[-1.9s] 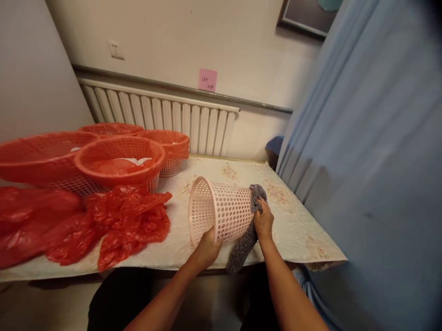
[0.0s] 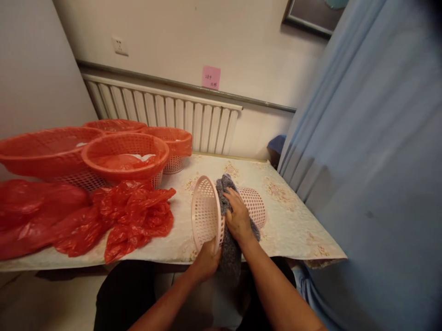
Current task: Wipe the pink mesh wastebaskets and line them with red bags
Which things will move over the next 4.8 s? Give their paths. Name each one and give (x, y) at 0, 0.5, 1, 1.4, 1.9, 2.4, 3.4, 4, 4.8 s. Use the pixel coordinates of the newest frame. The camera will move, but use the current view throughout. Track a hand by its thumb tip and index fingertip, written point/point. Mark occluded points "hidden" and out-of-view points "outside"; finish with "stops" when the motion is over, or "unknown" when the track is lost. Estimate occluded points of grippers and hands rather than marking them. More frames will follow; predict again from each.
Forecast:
grey cleaning cloth: (229, 216) (235, 220) (256, 220) (228, 207) (232, 215) (251, 219) (236, 220) (253, 219) (228, 219)
left hand: (224, 244)/(230, 237) (232, 229)/(233, 215) (229, 233)/(233, 219) (227, 236)/(231, 220) (229, 238)/(232, 224) (230, 231)/(232, 217) (224, 251)/(231, 238) (228, 233)/(231, 219) (221, 241)/(227, 228)
right hand: (232, 212)/(222, 193) (240, 211)/(231, 194) (264, 210)/(261, 198) (234, 229)/(224, 208) (238, 209)/(229, 193) (258, 210)/(253, 197) (242, 208)/(235, 193) (260, 210)/(257, 198) (236, 210)/(228, 193)

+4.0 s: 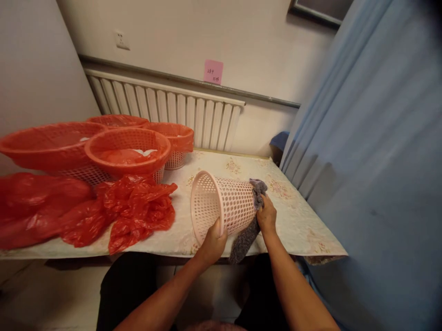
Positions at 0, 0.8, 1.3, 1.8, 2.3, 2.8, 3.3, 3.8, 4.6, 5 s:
grey cleaning cloth: (253, 215) (228, 215) (248, 213) (225, 213) (262, 208) (277, 213) (245, 219) (220, 224) (208, 237) (223, 228)
left hand: (228, 228)/(231, 215) (221, 236)/(227, 224) (226, 225)/(227, 213) (221, 238)/(228, 224) (228, 252)/(233, 232) (194, 214)/(195, 216) (202, 222)/(202, 218) (205, 232)/(203, 222) (200, 240)/(202, 234) (203, 246)/(203, 244)
right hand: (260, 207)/(258, 195) (237, 206)/(229, 189) (255, 213)/(253, 198) (234, 217)/(228, 199) (259, 210)/(268, 195) (272, 214)/(273, 212) unknown

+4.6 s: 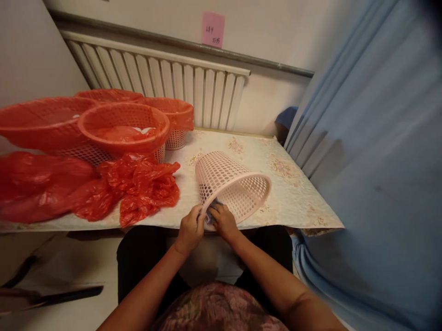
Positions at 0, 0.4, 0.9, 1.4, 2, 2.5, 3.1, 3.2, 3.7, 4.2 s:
pink mesh wastebasket: (229, 184) (231, 185) (228, 186) (228, 188) (237, 188) (242, 192) (233, 185) (225, 183) (227, 182) (222, 181)
grey cleaning cloth: (212, 211) (225, 203) (214, 212) (225, 207) (219, 215) (230, 211) (218, 212) (213, 207) (225, 200) (216, 211)
left hand: (204, 214)/(206, 208) (208, 218)/(207, 217) (207, 217)/(212, 206) (205, 221)/(203, 220) (210, 226)/(208, 229) (219, 219)/(220, 214) (212, 221)/(214, 224) (208, 218)/(210, 220) (214, 213)/(214, 216) (212, 210)/(214, 205)
right hand: (216, 217)/(209, 207) (234, 214)/(227, 201) (217, 219)/(210, 207) (233, 214)/(225, 204) (221, 213)/(218, 202) (238, 216)/(230, 206) (216, 208)/(212, 200) (212, 210)/(207, 201) (234, 206)/(226, 196) (214, 209)/(208, 201)

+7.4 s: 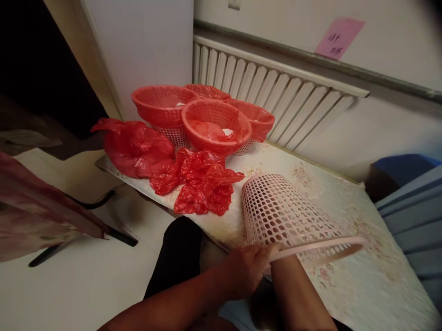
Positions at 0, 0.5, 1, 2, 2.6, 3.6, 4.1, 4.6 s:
pink mesh wastebasket: (291, 223) (295, 231) (297, 242) (300, 246) (300, 244) (292, 251) (285, 241) (280, 238)
grey cleaning cloth: hidden (303, 268) outside (331, 226) (354, 226) (327, 233) (330, 241) (344, 264)
left hand: (267, 268)/(280, 246) (268, 265)/(280, 245) (274, 262)/(289, 243) (274, 264)/(289, 246) (264, 265)/(278, 247) (259, 238)/(270, 218) (246, 242)/(267, 224) (233, 243)/(251, 224)

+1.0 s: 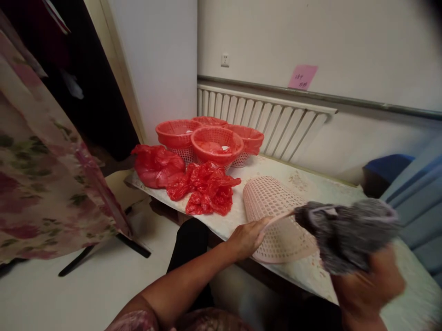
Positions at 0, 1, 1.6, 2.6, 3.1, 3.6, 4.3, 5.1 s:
pink mesh wastebasket: (278, 216) (280, 219) (280, 218) (276, 225) (271, 220) (269, 219) (280, 221) (278, 224)
grey cleaning cloth: (349, 232) (301, 202) (326, 206) (293, 204) (300, 212) (324, 238) (311, 207) (340, 250)
left hand: (263, 234)/(272, 218) (263, 235)/(272, 220) (256, 237)/(264, 222) (252, 218)/(258, 202) (242, 224)/(256, 207) (233, 227)/(246, 210) (249, 221)/(250, 205) (244, 227)/(255, 211)
right hand: (318, 237)/(324, 224) (310, 209)/(307, 204) (324, 215)/(328, 215) (305, 211)/(300, 207) (307, 221)/(304, 218) (313, 241)/(317, 242) (319, 214)/(315, 213) (323, 251)/(328, 252)

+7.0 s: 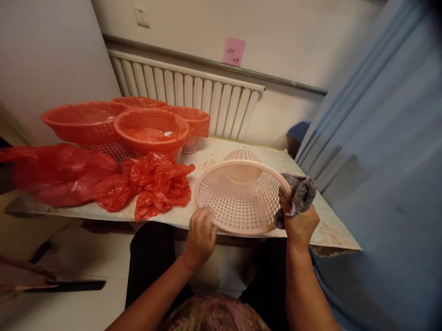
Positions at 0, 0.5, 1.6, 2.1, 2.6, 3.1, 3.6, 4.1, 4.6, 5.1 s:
pink mesh wastebasket: (242, 191) (218, 196) (238, 188) (234, 187) (237, 189) (238, 191) (235, 190) (235, 191) (236, 192) (239, 193)
grey cleaning cloth: (298, 195) (256, 197) (231, 184) (266, 180) (241, 181) (237, 184) (272, 187) (242, 186) (240, 184) (279, 192)
right hand: (281, 197)/(288, 200) (252, 202)/(254, 200) (231, 200)/(228, 187) (268, 194)/(264, 185) (243, 195)/(240, 183) (243, 197)/(234, 190) (273, 201)/(271, 193) (244, 202)/(241, 189) (244, 197)/(237, 188) (279, 203)/(278, 195)

